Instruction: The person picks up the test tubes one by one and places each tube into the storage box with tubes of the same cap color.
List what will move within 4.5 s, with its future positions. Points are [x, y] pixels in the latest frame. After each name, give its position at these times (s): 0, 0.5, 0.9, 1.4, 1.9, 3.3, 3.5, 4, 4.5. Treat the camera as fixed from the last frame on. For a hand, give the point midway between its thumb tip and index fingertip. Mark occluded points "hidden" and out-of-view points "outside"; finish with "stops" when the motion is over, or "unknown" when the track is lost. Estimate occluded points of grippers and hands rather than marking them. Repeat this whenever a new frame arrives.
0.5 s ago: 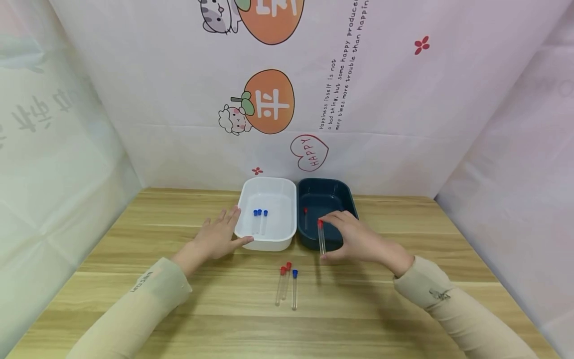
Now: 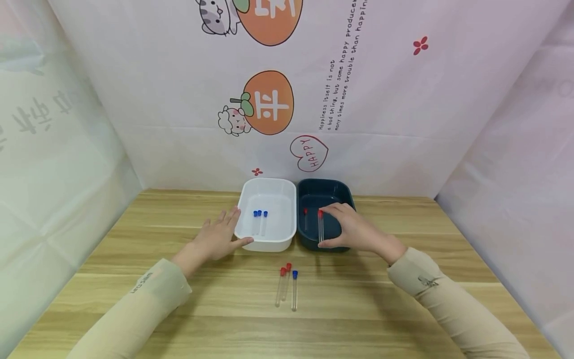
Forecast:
clear test tube with red cap: [321, 228] [322, 222] [322, 220] [319, 218] [314, 219] [308, 220] stops
right hand: [325, 227] [327, 220] [327, 219] [324, 218] [320, 219] [315, 219] [315, 219] [313, 215] [313, 208]

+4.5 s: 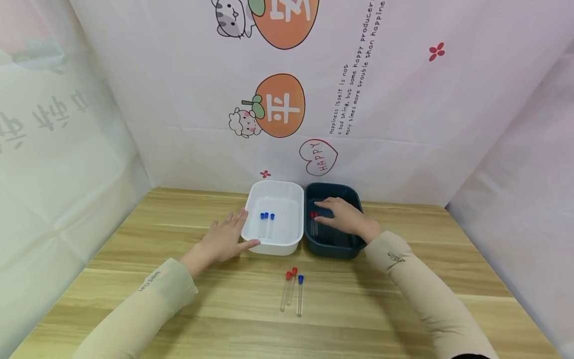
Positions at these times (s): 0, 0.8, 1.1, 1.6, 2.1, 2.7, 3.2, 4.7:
clear test tube with blue cap: [300, 295] [300, 295] [300, 295] [300, 295] [300, 295] [300, 295] [300, 295] [303, 280]
right hand: [321, 212] [323, 226] [324, 238] [320, 264] [312, 281] [304, 288] [303, 293] [307, 279]

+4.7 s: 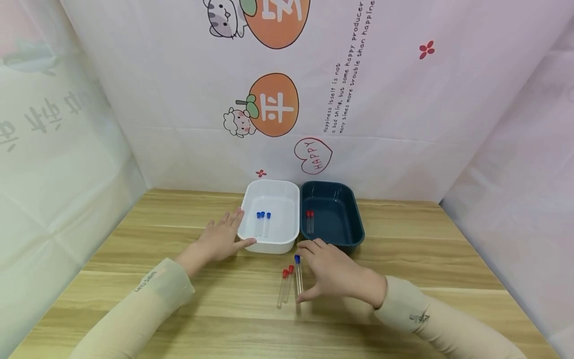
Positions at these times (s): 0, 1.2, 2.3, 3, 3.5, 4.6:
clear test tube with blue cap: [299, 277] [284, 235] [272, 219] [270, 221] [269, 225] [269, 227]
right hand: [302, 276] [288, 234] [277, 219] [275, 222] [274, 226] [274, 228]

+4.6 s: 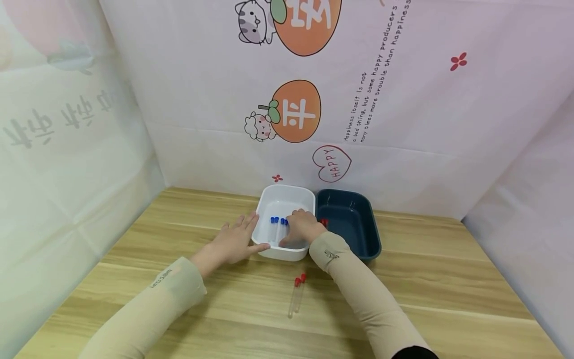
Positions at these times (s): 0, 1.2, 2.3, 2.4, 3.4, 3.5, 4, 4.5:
right hand: [289, 233] [289, 219] [305, 241] [307, 245] [314, 285] [313, 286] [307, 291] [306, 291]

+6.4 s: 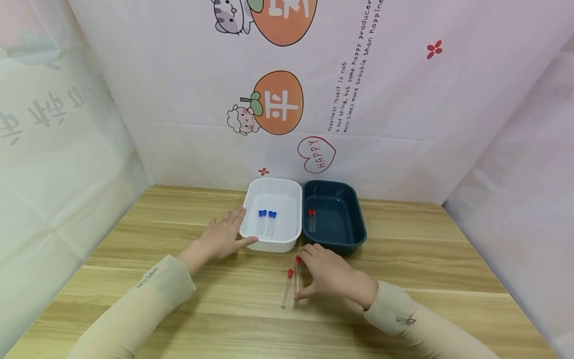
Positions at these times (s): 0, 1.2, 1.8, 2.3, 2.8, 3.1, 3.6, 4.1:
clear test tube with red cap: [298, 278] [330, 243] [331, 226] [327, 221] [322, 222] [321, 222] stops
right hand: [302, 276] [332, 241] [335, 224] [332, 220] [327, 222] [325, 223] stops

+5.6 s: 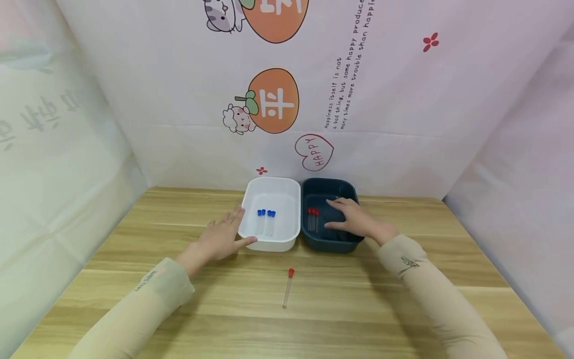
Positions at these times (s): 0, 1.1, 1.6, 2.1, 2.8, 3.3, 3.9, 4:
clear test tube with red cap: [288, 288] [288, 288] [288, 288] [288, 288] [285, 289] [286, 289] [288, 278] [288, 277]
right hand: [332, 213] [318, 256] [304, 275] [293, 283] [289, 286] [290, 285] [292, 275] [292, 274]

